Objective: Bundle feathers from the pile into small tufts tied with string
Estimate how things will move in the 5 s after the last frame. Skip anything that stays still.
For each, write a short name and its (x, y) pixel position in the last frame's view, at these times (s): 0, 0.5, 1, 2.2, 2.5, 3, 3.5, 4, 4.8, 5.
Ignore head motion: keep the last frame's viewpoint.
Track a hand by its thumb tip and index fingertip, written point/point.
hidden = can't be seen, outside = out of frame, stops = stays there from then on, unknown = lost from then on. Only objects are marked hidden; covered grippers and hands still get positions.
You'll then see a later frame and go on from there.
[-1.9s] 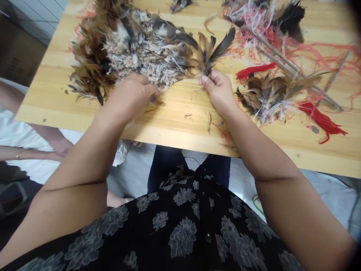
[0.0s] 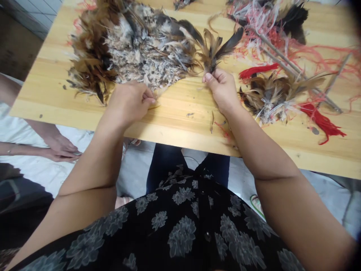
light brown feather: (161, 92) (186, 64) (196, 45) hidden hidden hidden hidden hidden hidden hidden
left hand: (152, 102)/(149, 103) (179, 75)/(169, 76) (213, 61)/(196, 67) (146, 68)/(140, 63) (126, 106)/(130, 107) (137, 104)/(140, 108) (195, 57)/(187, 51) (209, 71)/(199, 73) (207, 79)/(198, 74) (212, 81)/(198, 73)

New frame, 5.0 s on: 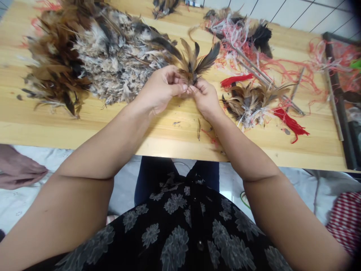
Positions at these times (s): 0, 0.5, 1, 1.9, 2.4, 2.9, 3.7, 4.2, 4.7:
brown and black feather tuft: (192, 66) (200, 62) (204, 63) (201, 65) (202, 65) (195, 70) (193, 72) (194, 71) (188, 71)
left hand: (196, 90)/(182, 82) (189, 75)/(174, 67) (163, 72)/(161, 72) (167, 70)/(163, 76) (171, 72)/(169, 73) (188, 86)/(180, 87) (188, 88)/(186, 93) (194, 90)/(188, 97) (198, 93)/(188, 96)
right hand: (182, 84)/(186, 94) (187, 77)/(189, 89) (191, 76)/(190, 87) (191, 81)/(192, 88) (192, 81)/(192, 88) (181, 84)/(195, 97) (184, 92)/(187, 98) (181, 94)/(188, 100) (183, 96)/(187, 102)

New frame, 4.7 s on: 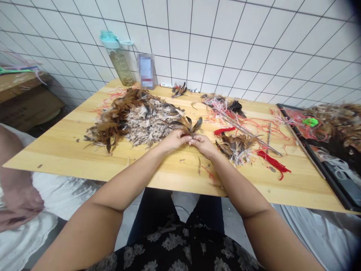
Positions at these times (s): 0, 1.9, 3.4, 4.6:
left hand: (197, 139)/(190, 141) (193, 134)/(192, 134) (156, 123)/(153, 123) (189, 132)/(192, 135)
right hand: (187, 141)/(190, 145) (187, 131)/(192, 137) (191, 130)/(194, 138) (187, 128)/(192, 137)

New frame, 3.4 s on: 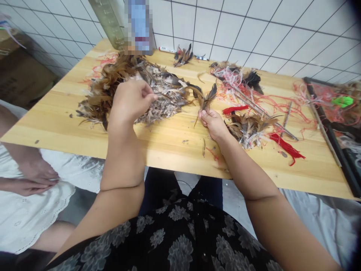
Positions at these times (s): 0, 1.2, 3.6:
left hand: (157, 98)/(152, 97) (195, 110)/(198, 113) (229, 105)/(225, 102)

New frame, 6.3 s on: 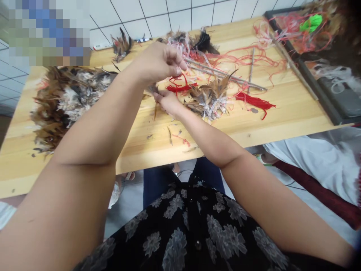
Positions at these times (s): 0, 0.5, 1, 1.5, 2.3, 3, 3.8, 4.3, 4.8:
brown and black feather tuft: (152, 90) (156, 87) (158, 80) (161, 72) (151, 79) (153, 77) (158, 76) (156, 79) (163, 69)
short red string: (182, 78) (175, 68) (184, 65) (144, 56) (146, 82) (147, 95) (151, 98) (104, 79) (151, 135)
short red string: hidden hidden hidden (154, 59) (150, 80) (148, 91) (157, 92) (159, 97) (171, 96)
left hand: (175, 75)/(182, 72) (177, 74)/(173, 65) (179, 67)/(181, 62) (145, 61)/(134, 54) unknown

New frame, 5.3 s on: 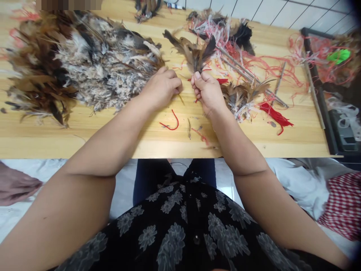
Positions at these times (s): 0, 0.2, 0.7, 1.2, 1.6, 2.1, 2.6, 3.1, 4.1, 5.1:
brown and black feather tuft: (196, 57) (197, 56) (186, 62) (184, 64) (182, 64) (182, 63) (175, 63) (185, 66) (189, 60) (181, 68)
short red string: (197, 99) (197, 99) hidden hidden hidden hidden hidden (189, 100) (191, 98) hidden
thin brown feather: (181, 98) (183, 91) hidden hidden hidden hidden hidden hidden hidden hidden
long dark feather: hidden hidden hidden hidden hidden hidden hidden (160, 46) (164, 63) (133, 67)
left hand: (179, 95)/(179, 93) (182, 87)/(173, 85) (189, 72)/(176, 74) (188, 75)/(173, 79) (187, 78)/(172, 75) (187, 83)/(177, 81) (184, 78)/(172, 84) (174, 69)/(166, 65) (172, 66)/(158, 67) (186, 82)/(171, 81)
right hand: (188, 67)/(192, 84) (190, 68)/(193, 83) (181, 70)/(185, 87) (176, 71)/(183, 89) (173, 77)/(181, 91) (177, 78)/(180, 91) (169, 76)/(178, 93) (177, 75)/(183, 90) (179, 71)/(181, 85) (170, 80)/(179, 92)

